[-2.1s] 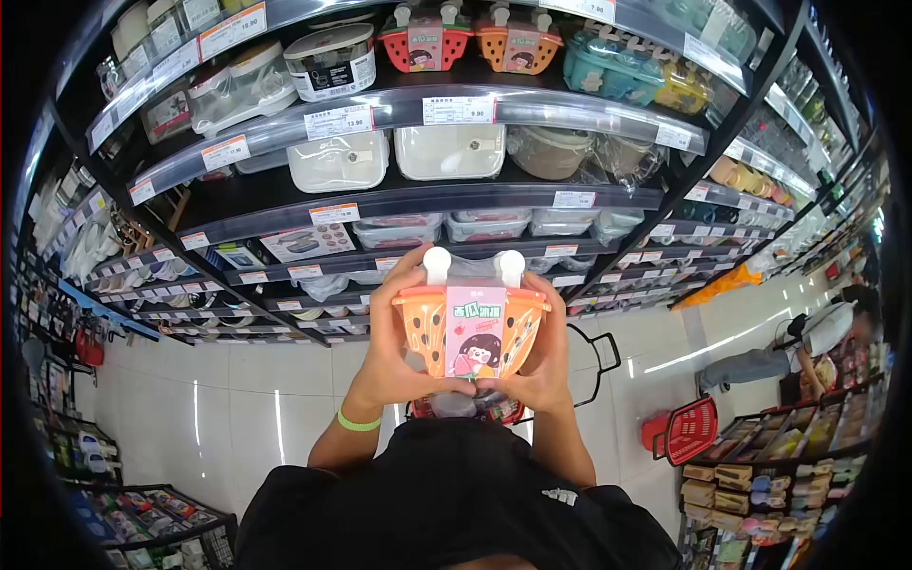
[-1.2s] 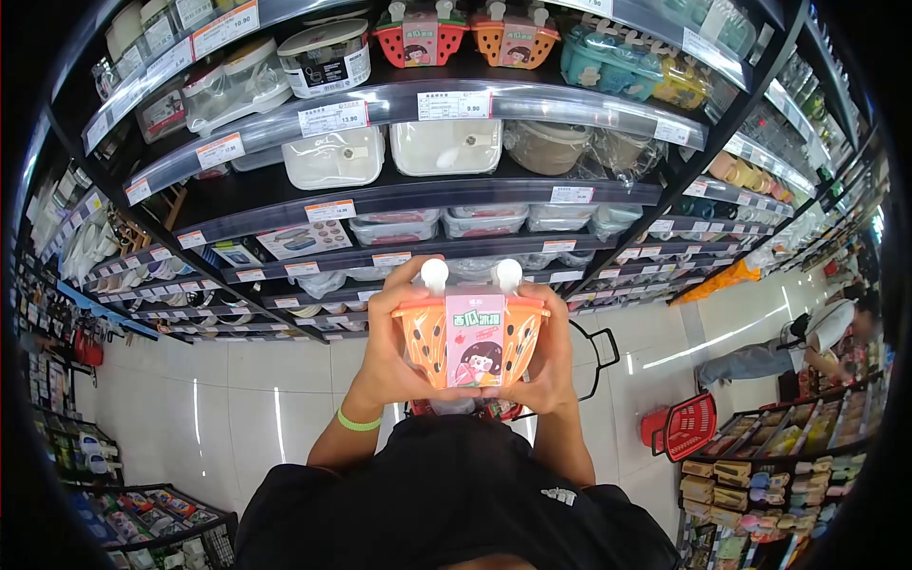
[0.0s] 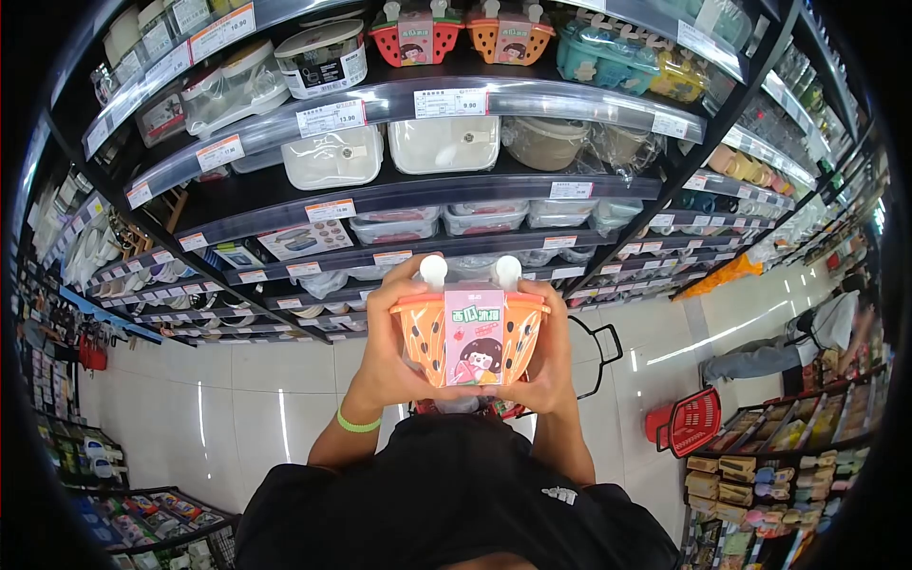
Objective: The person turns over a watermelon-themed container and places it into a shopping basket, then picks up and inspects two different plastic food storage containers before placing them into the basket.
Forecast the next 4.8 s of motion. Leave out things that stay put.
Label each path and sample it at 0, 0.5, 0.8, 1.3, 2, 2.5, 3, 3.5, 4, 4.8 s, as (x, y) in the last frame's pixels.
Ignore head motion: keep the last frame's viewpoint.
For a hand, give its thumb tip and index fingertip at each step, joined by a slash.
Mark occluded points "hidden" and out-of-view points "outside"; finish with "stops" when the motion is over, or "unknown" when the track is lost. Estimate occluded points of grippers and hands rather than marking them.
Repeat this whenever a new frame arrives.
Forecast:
orange watermelon-themed popsicle mold: (470, 332) (479, 327) (504, 331) (459, 313) (475, 303) (478, 308) stops
left hand: (480, 393)/(424, 282) (481, 399)/(425, 279) (489, 394)/(456, 281) (459, 385)/(434, 275) (477, 362)/(424, 276) (475, 367)/(416, 286) (474, 368)/(417, 284) unknown
right hand: (481, 391)/(522, 284) (479, 401)/(561, 272) (485, 394)/(553, 296) (473, 394)/(509, 312) (520, 352)/(522, 273) (481, 362)/(533, 265) (488, 348)/(533, 263) stops

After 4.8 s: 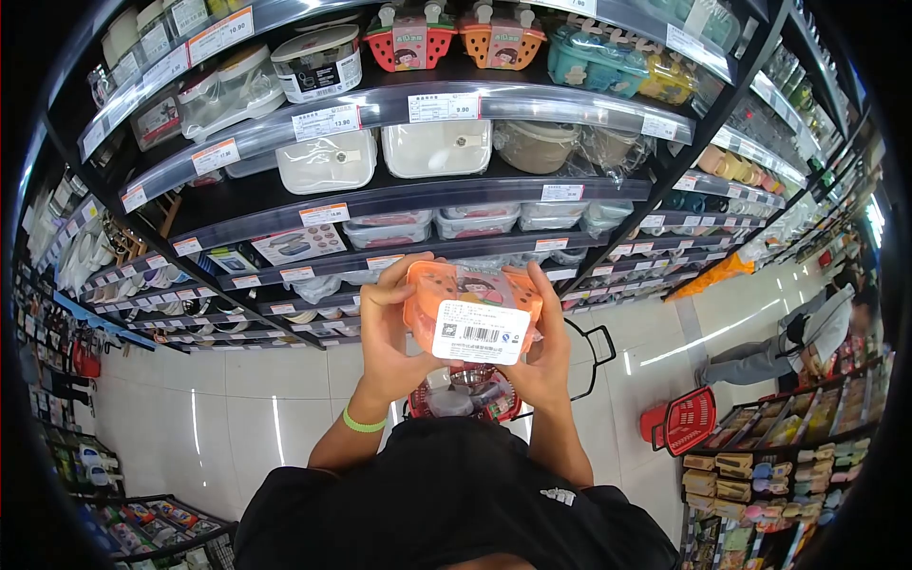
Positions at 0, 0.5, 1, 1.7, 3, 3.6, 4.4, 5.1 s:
left hand: (470, 368)/(410, 288) (467, 364)/(406, 288) (468, 356)/(410, 290) (470, 359)/(430, 276) (471, 356)/(436, 291) (457, 348)/(440, 303) (410, 326)/(415, 281) (412, 325)/(418, 299)
right hand: (488, 346)/(526, 266) (480, 345)/(520, 266) (484, 341)/(518, 264) (476, 345)/(514, 264) (478, 355)/(507, 274) (471, 368)/(509, 271) (494, 373)/(523, 280) (492, 381)/(522, 293)

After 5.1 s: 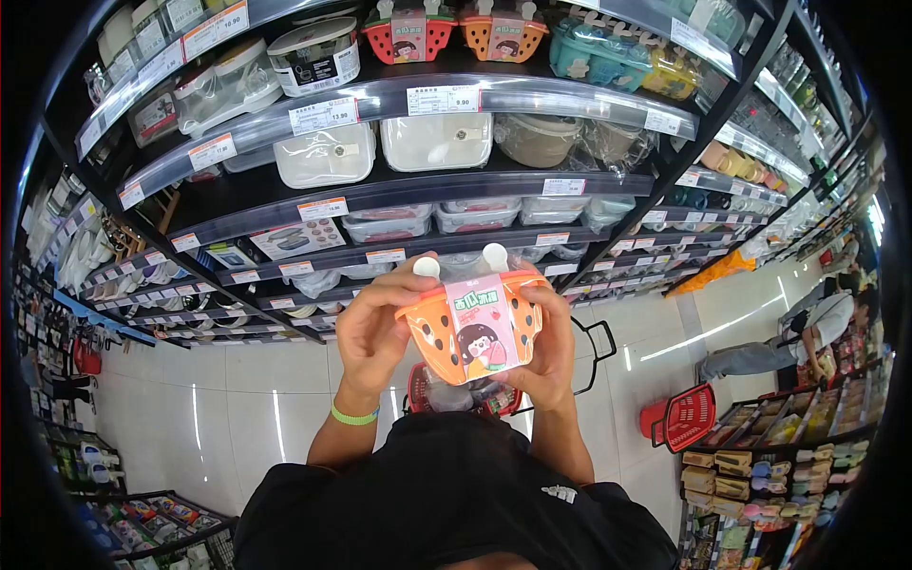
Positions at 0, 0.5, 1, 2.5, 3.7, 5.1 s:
orange watermelon-themed popsicle mold: (473, 322) (471, 320) (477, 316) (446, 299) (503, 401) (497, 378)
left hand: (410, 323)/(416, 297) (401, 313)/(398, 288) (399, 308)/(393, 291) (358, 311)/(352, 274) (494, 400)/(490, 405) (482, 439)/(479, 438)
right hand: (491, 381)/(522, 291) (492, 373)/(534, 267) (489, 368)/(539, 271) (451, 378)/(513, 249) (525, 391)/(517, 384) (525, 418)/(530, 415)

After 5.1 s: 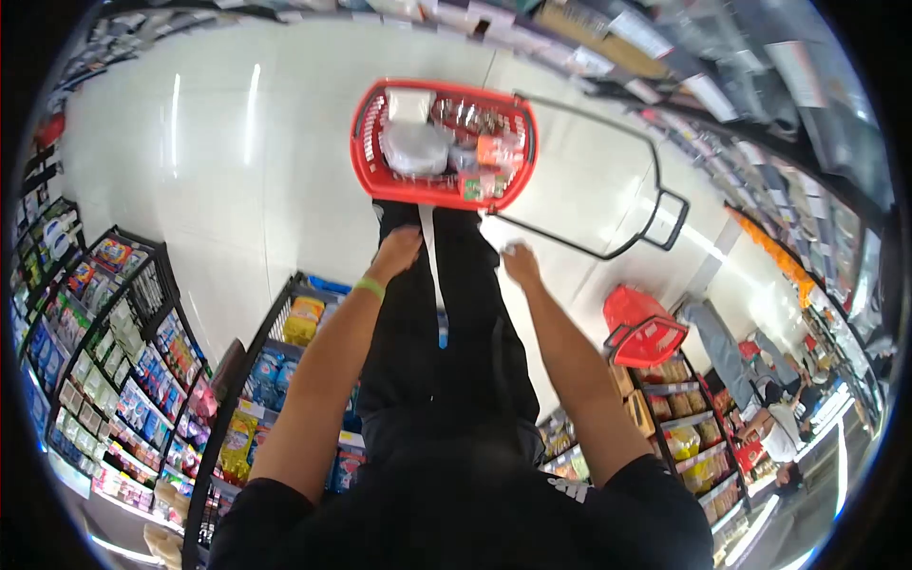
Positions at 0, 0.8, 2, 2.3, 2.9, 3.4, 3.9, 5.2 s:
left hand: (424, 247)/(420, 241) (383, 271)/(383, 257) (433, 268)/(418, 254) (444, 261)/(431, 249) (869, 258)/(876, 201) unknown
right hand: (501, 250)/(510, 246) (551, 270)/(546, 260) (564, 268)/(563, 265) (559, 272)/(559, 262) unknown

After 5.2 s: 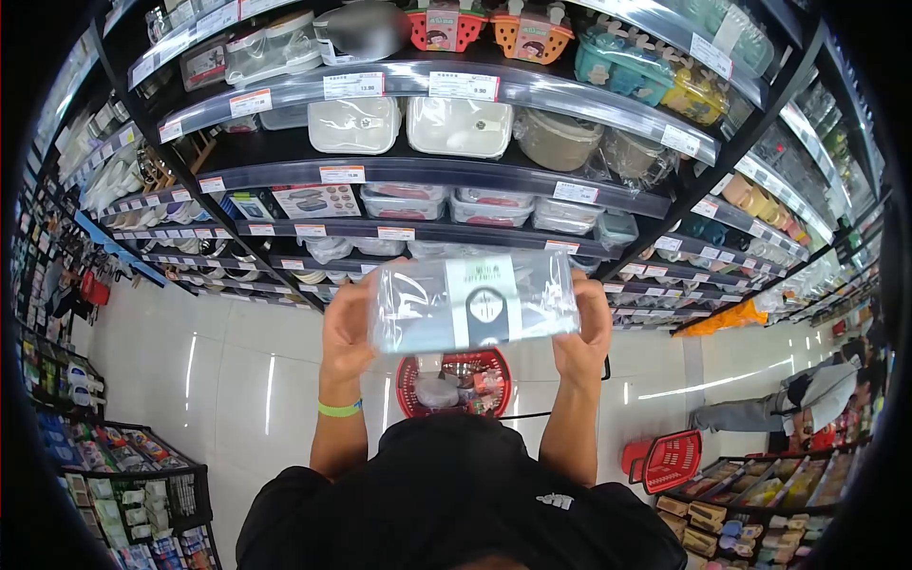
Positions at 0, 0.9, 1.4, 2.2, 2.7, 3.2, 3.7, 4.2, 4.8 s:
clear lunch box with mint-green lid: (475, 301) (470, 350) (485, 311) (522, 334) (524, 326) (521, 316) (519, 333) (522, 351) (547, 326)
left hand: (390, 349)/(375, 283) (332, 408)/(367, 269) (367, 287)/(417, 245) (450, 331)/(488, 287) (456, 325)/(480, 296) (466, 305)/(490, 277) (526, 362)/(501, 285) (523, 404)/(517, 333) (512, 377)/(504, 307)
right hand: (552, 331)/(565, 290) (532, 320)/(529, 314) (572, 374)/(588, 298) (607, 387)/(628, 310) (595, 384)/(625, 315) (583, 377)/(629, 318) (576, 389)/(624, 342) (580, 404)/(635, 341) (551, 413)/(581, 351)

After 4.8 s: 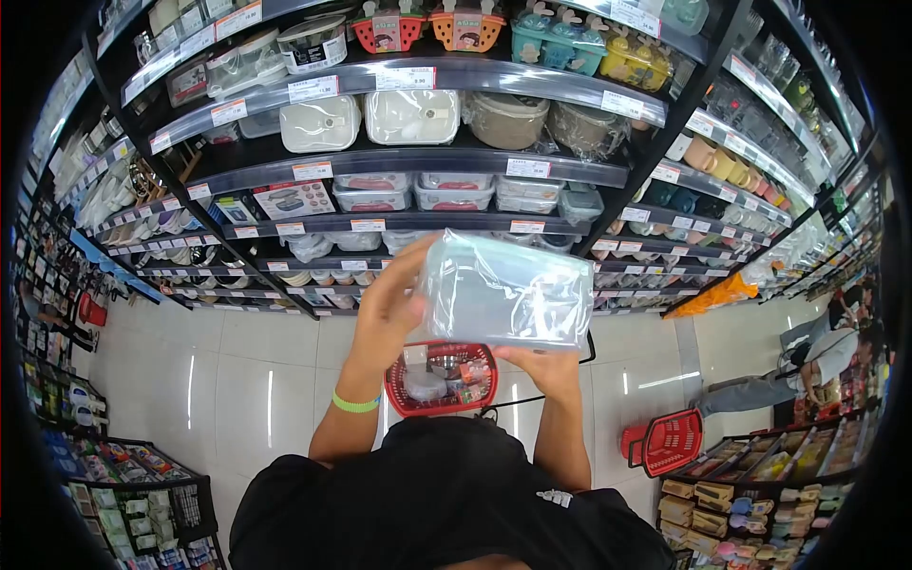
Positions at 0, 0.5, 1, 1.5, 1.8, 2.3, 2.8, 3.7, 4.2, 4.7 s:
clear lunch box with mint-green lid: (504, 292) (478, 307) (471, 265) (497, 263) (499, 267) (497, 276) (477, 270) (491, 278) (486, 305) (504, 316)
left hand: (429, 303)/(428, 249) (490, 369)/(477, 308) (386, 304)/(370, 248) (421, 309)/(387, 262) (421, 312)/(387, 260) (417, 321)/(382, 266) (403, 296)/(368, 253) (427, 323)/(402, 239) (460, 356)/(463, 320) (475, 367)/(488, 329)
right hand: (491, 357)/(519, 297) (500, 349)/(526, 273) (502, 350)/(533, 279) (536, 327)/(588, 264) (538, 330)/(593, 278) (539, 340)/(594, 285) (528, 329)/(572, 268) (576, 295)/(585, 251) (523, 339)/(562, 267) (531, 336)/(578, 270)

